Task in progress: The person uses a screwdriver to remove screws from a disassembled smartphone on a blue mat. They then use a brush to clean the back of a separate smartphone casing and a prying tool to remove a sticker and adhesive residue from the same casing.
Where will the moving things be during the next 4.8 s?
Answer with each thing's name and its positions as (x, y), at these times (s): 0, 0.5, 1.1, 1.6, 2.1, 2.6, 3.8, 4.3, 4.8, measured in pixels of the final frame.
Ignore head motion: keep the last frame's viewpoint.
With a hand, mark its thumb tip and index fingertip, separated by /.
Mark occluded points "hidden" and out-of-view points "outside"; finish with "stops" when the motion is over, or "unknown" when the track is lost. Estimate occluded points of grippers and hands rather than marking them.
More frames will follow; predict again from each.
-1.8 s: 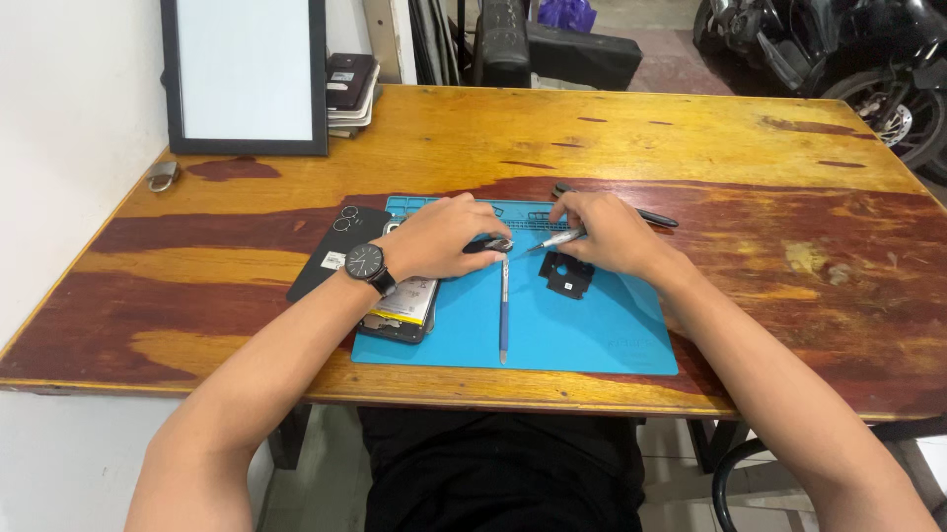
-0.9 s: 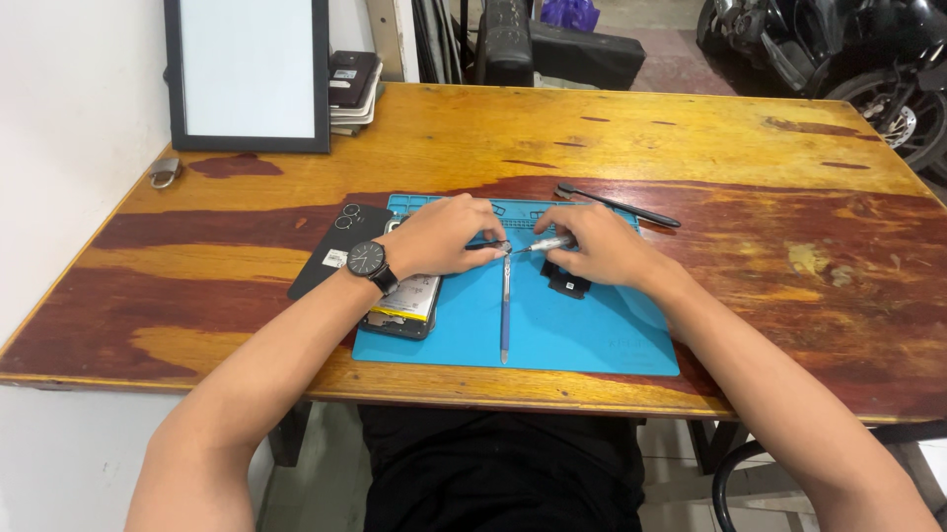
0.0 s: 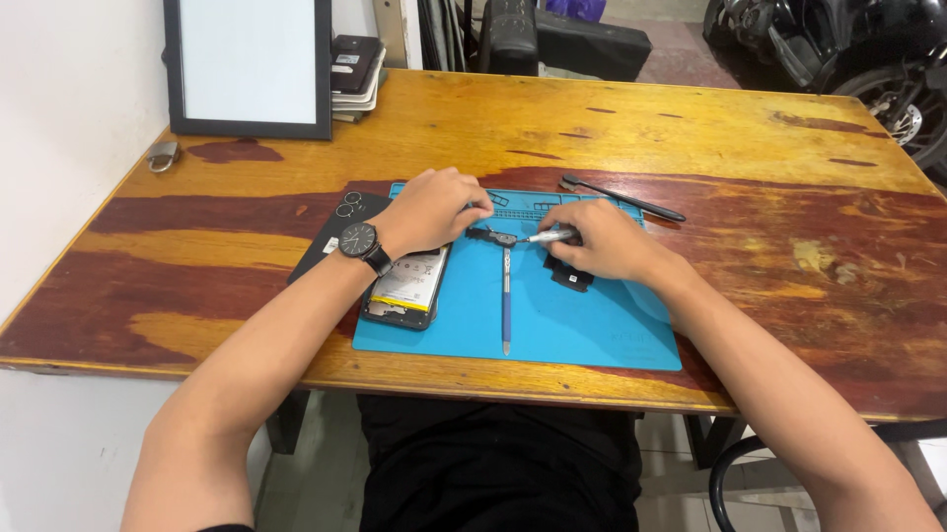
silver precision screwdriver: (552, 235) (540, 252) (551, 241) (562, 220) (561, 218) (575, 213) (579, 231) (569, 211) (565, 205)
small black phone speaker module: (491, 236) (493, 231) (501, 198) (528, 205) (530, 203) (529, 209) (550, 238) (536, 209) (524, 205)
left hand: (487, 216)/(487, 212) (495, 235)/(490, 229) (496, 198)/(494, 194) (524, 201)/(531, 202) (525, 199)/(530, 199) (526, 218)/(524, 213) (466, 181)/(454, 177) (463, 185)/(451, 183) (529, 226)/(530, 214)
right hand: (550, 247)/(541, 232) (535, 265)/(515, 245) (544, 255)/(535, 246) (536, 229)/(533, 219) (534, 225)/(527, 228) (544, 215)/(550, 230) (569, 254)/(559, 230) (549, 223)/(546, 205) (539, 220)/(533, 210)

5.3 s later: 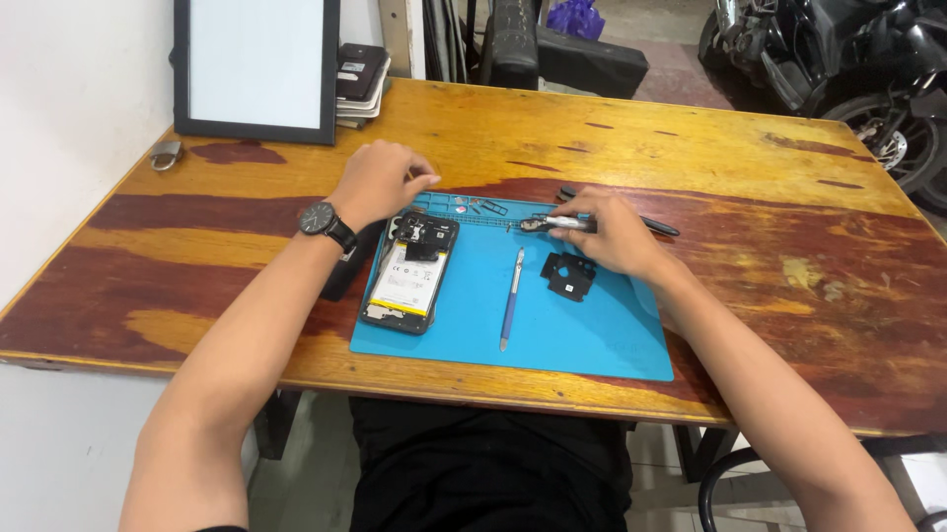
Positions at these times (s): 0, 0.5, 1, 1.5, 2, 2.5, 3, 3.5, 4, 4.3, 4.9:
silver precision screwdriver: (565, 222) (572, 208) (577, 146) (577, 192) (552, 214) (499, 200) (483, 187) (475, 181) (459, 193) (442, 189) (492, 145)
small black phone speaker module: (539, 225) (543, 206) (535, 143) (553, 194) (524, 218) (473, 203) (460, 194) (450, 188) (436, 199) (415, 192) (461, 162)
left hand: (435, 178)/(433, 177) (431, 186)/(428, 186) (432, 188)/(426, 186) (431, 191)/(427, 189) (429, 190)/(425, 188) (426, 180)/(422, 182) (418, 164)/(411, 168) (418, 166)/(413, 169) (418, 168)/(412, 170) (414, 172)/(411, 170) (421, 175)/(420, 174)
right hand: (552, 236)/(552, 215) (560, 221)/(560, 202) (558, 160)/(563, 139) (573, 204)/(573, 187) (541, 228)/(543, 213) (494, 214)/(497, 197) (481, 200)/(480, 182) (468, 199)/(472, 182) (460, 209)/(456, 193) (432, 208)/(441, 188) (473, 160)/(483, 172)

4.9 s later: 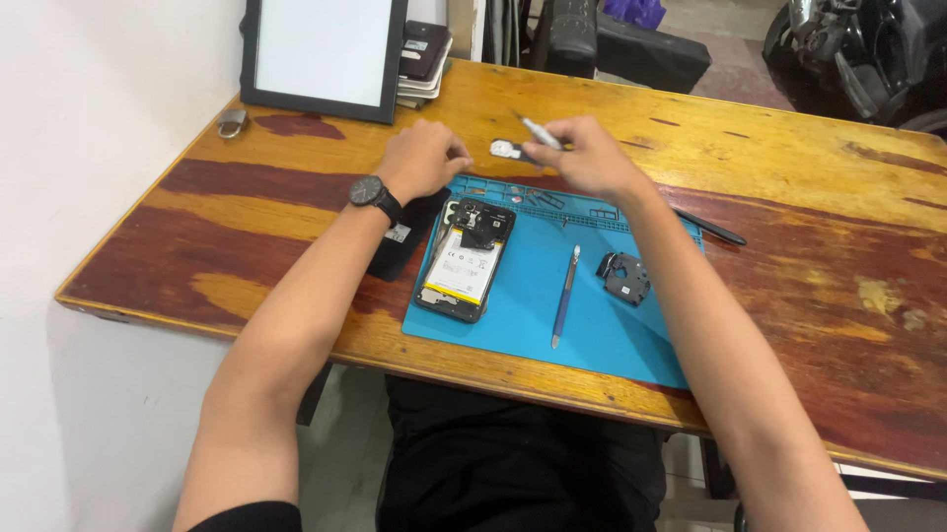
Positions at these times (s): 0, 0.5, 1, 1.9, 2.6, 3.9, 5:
silver precision screwdriver: (542, 134) (593, 162) (613, 177) (471, 258) (544, 217) (644, 227) (644, 227)
small black phone speaker module: (511, 151) (557, 178) (580, 200) (601, 205) stops
black phone back cover: (402, 233) (402, 233) (402, 233) (402, 233) (398, 238) (494, 172) (553, 214)
black cleaning brush: (700, 225) (700, 225) (700, 225) (700, 225) (700, 225) (664, 180) (631, 164)
left hand: (467, 162)/(465, 160) (467, 170)/(468, 166) (466, 171)/(468, 167) (467, 163)/(460, 154) (420, 222)/(382, 191) (432, 48)/(486, 93) (510, 103)/(556, 137)
right hand: (523, 148)/(531, 162) (574, 179)/(581, 192) (596, 195)/(598, 191) (462, 326)/(489, 190) (525, 201)/(524, 176) (661, 190)/(672, 184) (630, 181)/(636, 173)

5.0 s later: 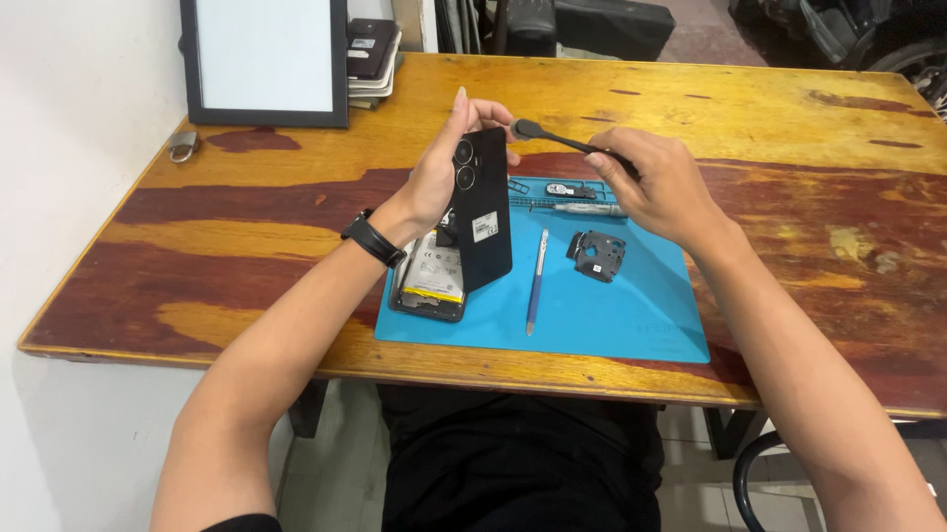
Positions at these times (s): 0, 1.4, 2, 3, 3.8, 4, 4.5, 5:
black phone back cover: (481, 208) (475, 207) (492, 220) (480, 199) (507, 228) (503, 232) (495, 216) (503, 219)
black cleaning brush: (580, 146) (544, 235) (588, 181) (550, 231) (577, 181) (571, 207) (557, 241) (575, 177)
left hand: (455, 97)/(509, 126) (456, 97)/(495, 126) (472, 107)/(540, 152) (454, 87)/(516, 123) (501, 149)/(550, 166) (504, 167)/(546, 178) (506, 184)/(538, 173) (460, 138)/(549, 181)
right hand: (590, 162)/(595, 154) (551, 244)/(548, 236) (566, 187)/(568, 198) (565, 238)/(577, 245) (578, 190)/(599, 208) (577, 216)/(595, 223) (562, 247)/(589, 242) (579, 182)/(591, 201)

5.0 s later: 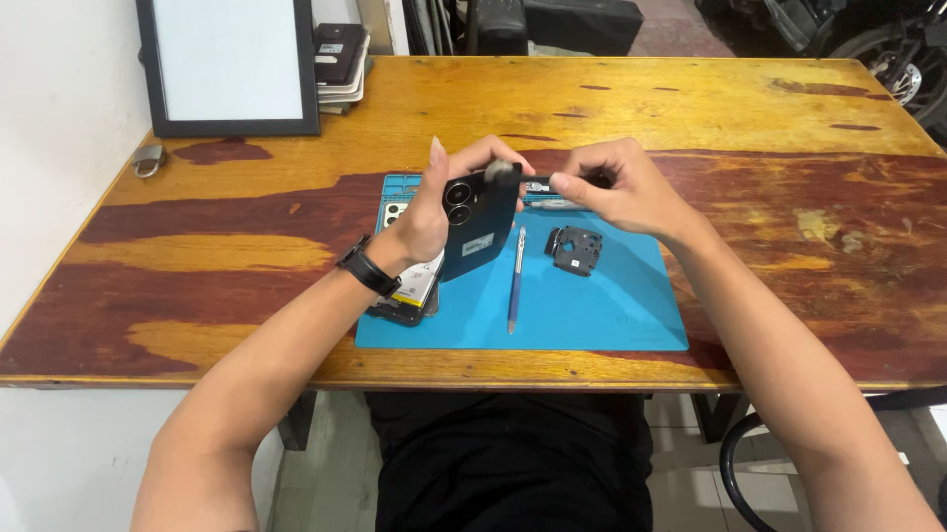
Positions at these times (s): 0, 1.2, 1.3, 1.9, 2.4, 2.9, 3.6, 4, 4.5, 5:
black phone back cover: (478, 223) (478, 215) (477, 215) (470, 211) (480, 214) (478, 207) (490, 221) (486, 212) (473, 196) (470, 195)
black cleaning brush: (549, 179) (530, 199) (528, 205) (522, 227) (525, 216) (514, 229) (523, 213) (516, 227) (515, 240) (511, 248)
left hand: (430, 144)/(524, 184) (439, 135)/(519, 175) (437, 135)/(518, 171) (427, 123)/(506, 165) (446, 131)/(522, 171) (447, 128)/(514, 157) (490, 186)/(539, 187) (467, 169)/(530, 181) (429, 112)/(504, 149) (423, 111)/(499, 146)
right hand: (555, 183)/(568, 201) (535, 202)/(563, 214) (536, 213)/(563, 216) (526, 237)/(552, 219) (526, 228)/(551, 223) (516, 241)/(547, 230) (529, 230)/(545, 200) (523, 239)/(555, 217) (518, 256)/(549, 232) (509, 263)/(542, 237)

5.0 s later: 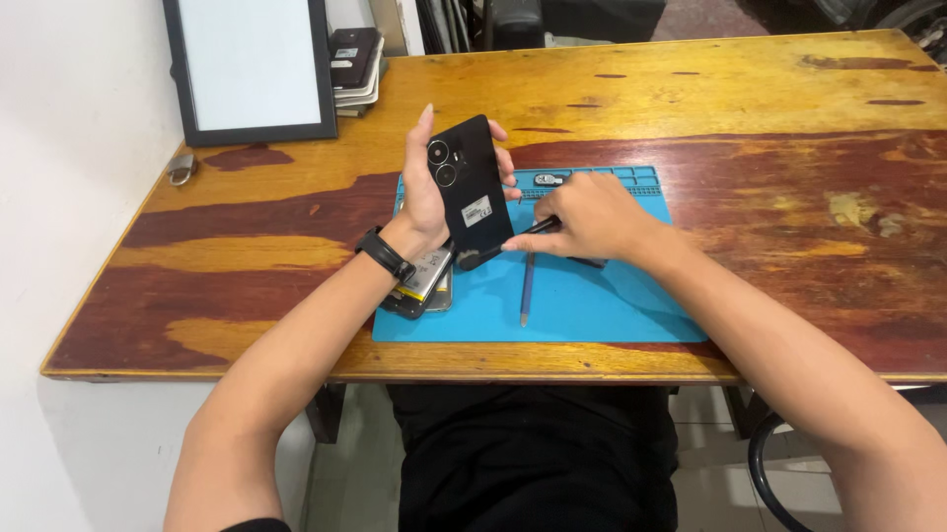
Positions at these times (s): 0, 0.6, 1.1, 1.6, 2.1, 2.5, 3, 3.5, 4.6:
black phone back cover: (472, 189) (500, 201) (470, 181) (419, 143) (450, 152) (453, 158) (448, 161) (439, 159) (448, 165)
black cleaning brush: (518, 239) (540, 224) (531, 216) (543, 164) (514, 181) (522, 173) (527, 176) (534, 196) (552, 209)
left hand: (421, 109)/(499, 139) (450, 158)/(540, 191) (408, 151)/(509, 162) (331, 127)/(439, 112) (351, 103)/(476, 102) (474, 123)/(492, 98) (458, 113)/(491, 117) (377, 105)/(467, 103) (377, 95)/(473, 109)
right hand: (516, 255)/(550, 228) (544, 234)/(582, 209) (533, 233)/(580, 215) (552, 171)/(578, 174) (525, 193)/(548, 198) (528, 179)/(562, 194) (536, 185)/(564, 185) (543, 204)/(577, 207) (568, 224)/(593, 214)

